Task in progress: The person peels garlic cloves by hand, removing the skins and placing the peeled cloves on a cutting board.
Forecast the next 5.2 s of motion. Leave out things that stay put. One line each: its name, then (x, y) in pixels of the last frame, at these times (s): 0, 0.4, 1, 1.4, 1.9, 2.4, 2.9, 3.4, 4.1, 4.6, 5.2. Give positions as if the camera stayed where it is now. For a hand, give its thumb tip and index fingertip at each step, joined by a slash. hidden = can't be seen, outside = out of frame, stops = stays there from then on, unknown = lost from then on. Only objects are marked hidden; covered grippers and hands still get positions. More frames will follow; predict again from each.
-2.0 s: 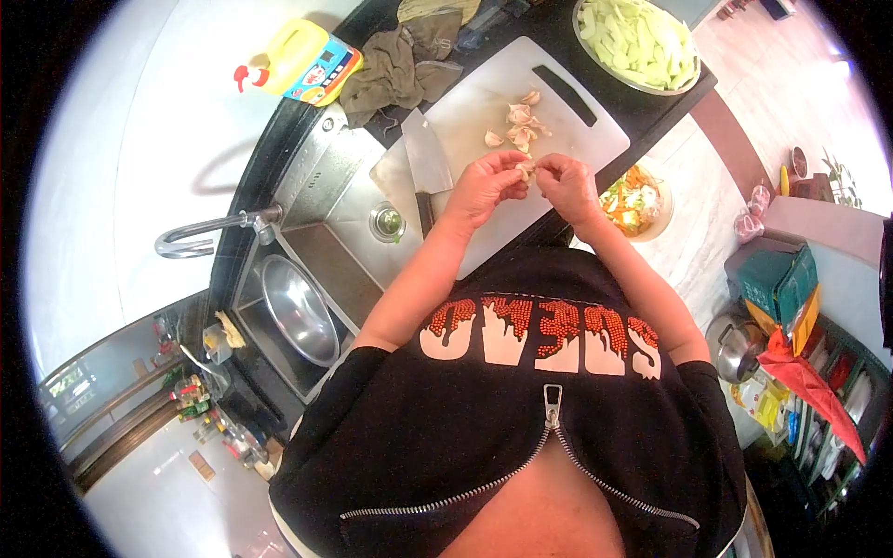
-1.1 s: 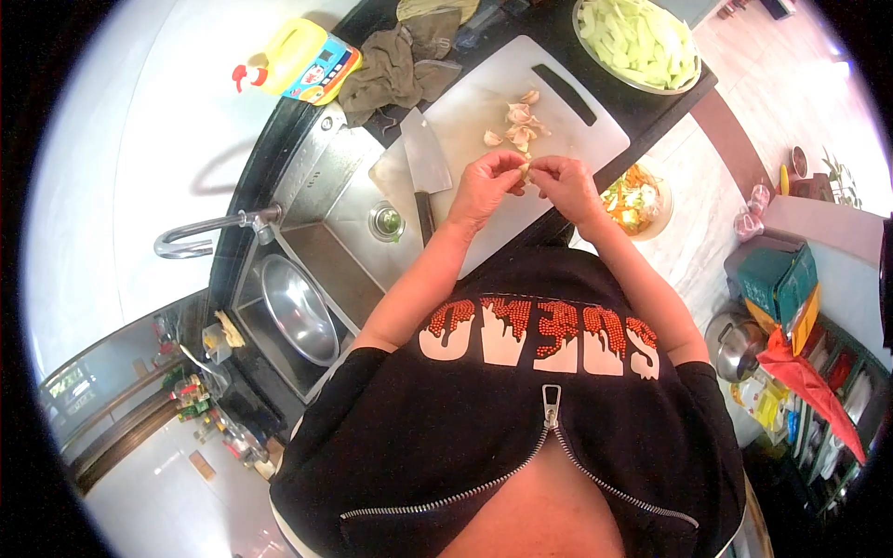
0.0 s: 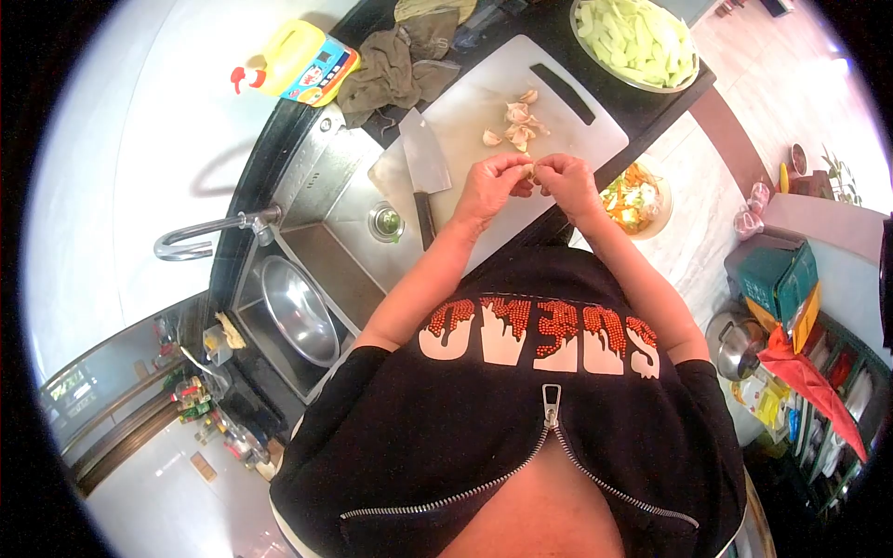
garlic clove: (532, 172) (511, 167) (503, 176) (503, 176) (503, 176) hidden hidden hidden hidden hidden hidden
garlic clove: (491, 137) (491, 137) (494, 137) (494, 138) (493, 140) (521, 154) (521, 156) stops
left hand: (523, 167)/(531, 162) (511, 170)/(515, 163) (486, 140)/(481, 134) (494, 142)/(487, 139) (487, 143)/(485, 141) (515, 156)/(516, 152) (520, 157)/(520, 154) (520, 155)/(521, 150) (531, 163)/(531, 157) (523, 160)/(524, 150) (525, 160)/(527, 159)
right hand: (537, 168)/(535, 172) (568, 168)/(565, 169) (663, 211)/(661, 203) (663, 208)/(659, 203) (654, 199)/(656, 201) (536, 166)/(538, 163) (533, 167)/(534, 169) (538, 164)/(539, 166) (538, 167)/(541, 170) (538, 163)/(538, 171) (535, 171)/(536, 174)

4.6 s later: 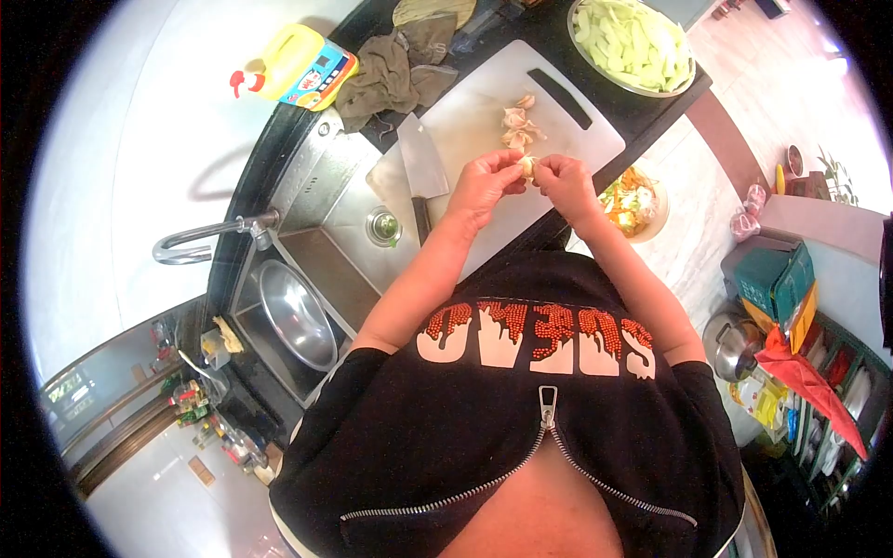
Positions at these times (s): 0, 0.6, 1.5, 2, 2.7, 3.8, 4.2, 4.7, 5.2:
right hand: (536, 168)/(535, 176) (532, 176)/(534, 179) (529, 165)/(524, 173) (530, 162)/(527, 170) (531, 171)/(526, 171) (532, 168)/(529, 168) (533, 169)/(532, 173) (537, 160)/(531, 166) (543, 160)/(547, 157)

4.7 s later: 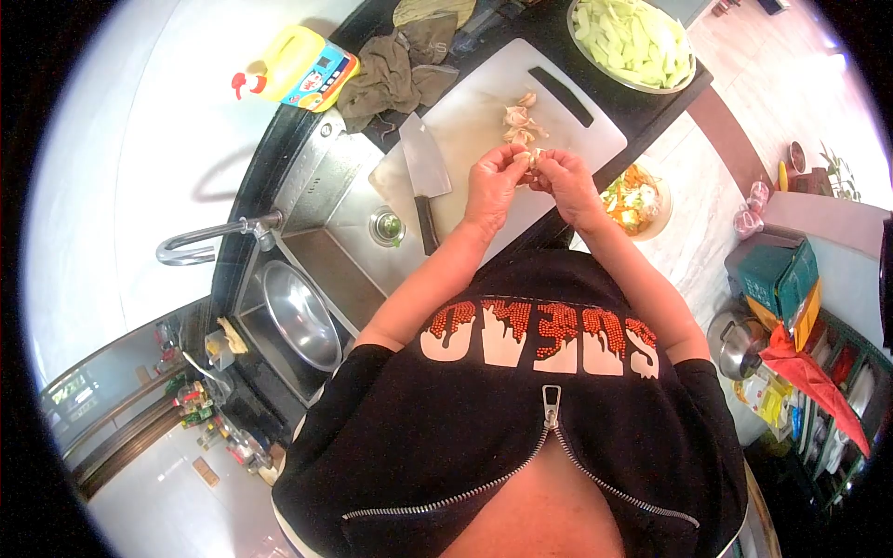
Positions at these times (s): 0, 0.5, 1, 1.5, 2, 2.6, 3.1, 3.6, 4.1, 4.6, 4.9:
right hand: (538, 158)/(533, 164) (544, 157)/(549, 154) (543, 160)/(539, 161) (541, 154)/(533, 158) (537, 163)/(539, 155) (533, 159)/(536, 156) (530, 165)/(534, 165) (540, 160)/(539, 164) stops

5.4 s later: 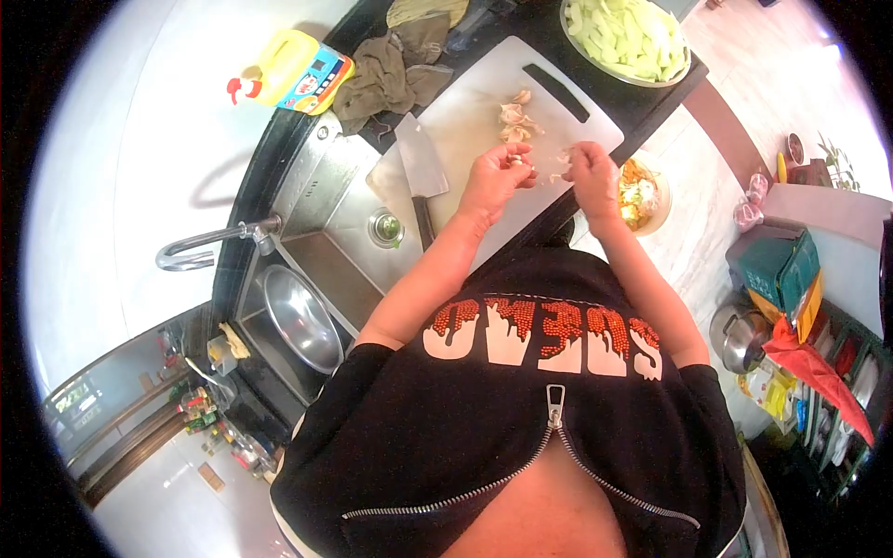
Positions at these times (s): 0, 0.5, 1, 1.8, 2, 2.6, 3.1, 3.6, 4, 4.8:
garlic clove: (516, 160) (508, 157) (523, 156) (498, 150) hidden hidden hidden hidden hidden hidden
garlic clove: (513, 133) (513, 133) (513, 133) (513, 133) (514, 130) (510, 135) (520, 151) stops
left hand: (528, 165)/(530, 151) (516, 165)/(519, 144) (537, 174)/(544, 151) (501, 151)/(499, 136) (516, 144)/(511, 137) (510, 146)/(508, 138) (518, 154)/(516, 143) (519, 156)/(519, 153) (518, 150)/(518, 149) (518, 158)/(521, 155)
right hand: (574, 151)/(571, 150) (656, 208)/(654, 199) (547, 172)/(534, 160) (651, 185)/(654, 170) (646, 204)/(651, 197) (610, 168)/(612, 163) (530, 152)/(528, 154) (528, 157)/(529, 162) (530, 152)/(530, 162) (530, 161)/(528, 168)

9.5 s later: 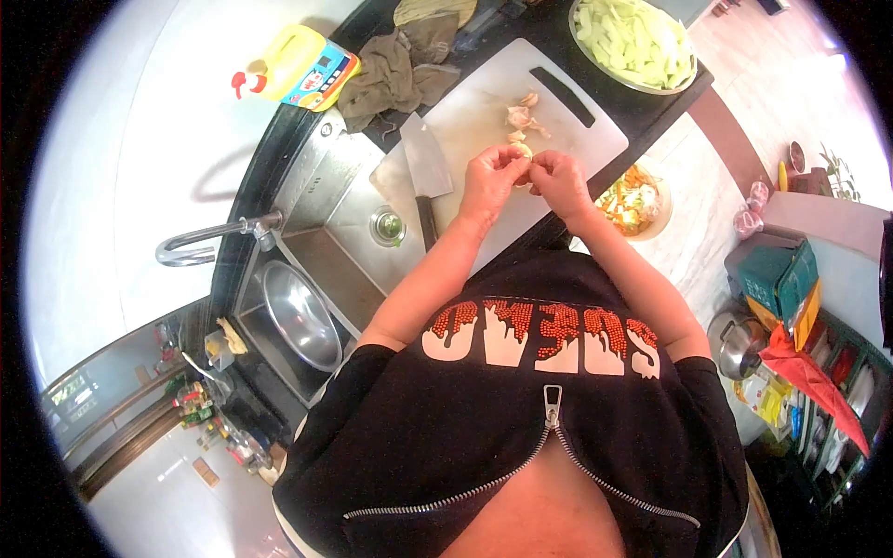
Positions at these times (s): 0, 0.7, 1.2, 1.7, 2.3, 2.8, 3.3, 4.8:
garlic clove: (527, 162) (508, 159) (504, 166) hidden hidden hidden hidden hidden
garlic clove: hidden (516, 122) (516, 122) (517, 123) (506, 139) (527, 154) stops
papery garlic skin: hidden (531, 161) (612, 179) (653, 195) hidden hidden hidden hidden
left hand: (524, 159)/(525, 154) (508, 161)/(506, 146) (488, 157)/(488, 150) (516, 136)/(514, 130) (505, 141)/(505, 138) (515, 158)/(521, 150) stops
right hand: (531, 165)/(529, 172) (536, 161)/(533, 166) (622, 186)/(617, 191) (655, 205)/(649, 206) (638, 186)/(637, 185) (537, 158)/(536, 149) (536, 160)/(541, 157) (535, 157)/(527, 163)

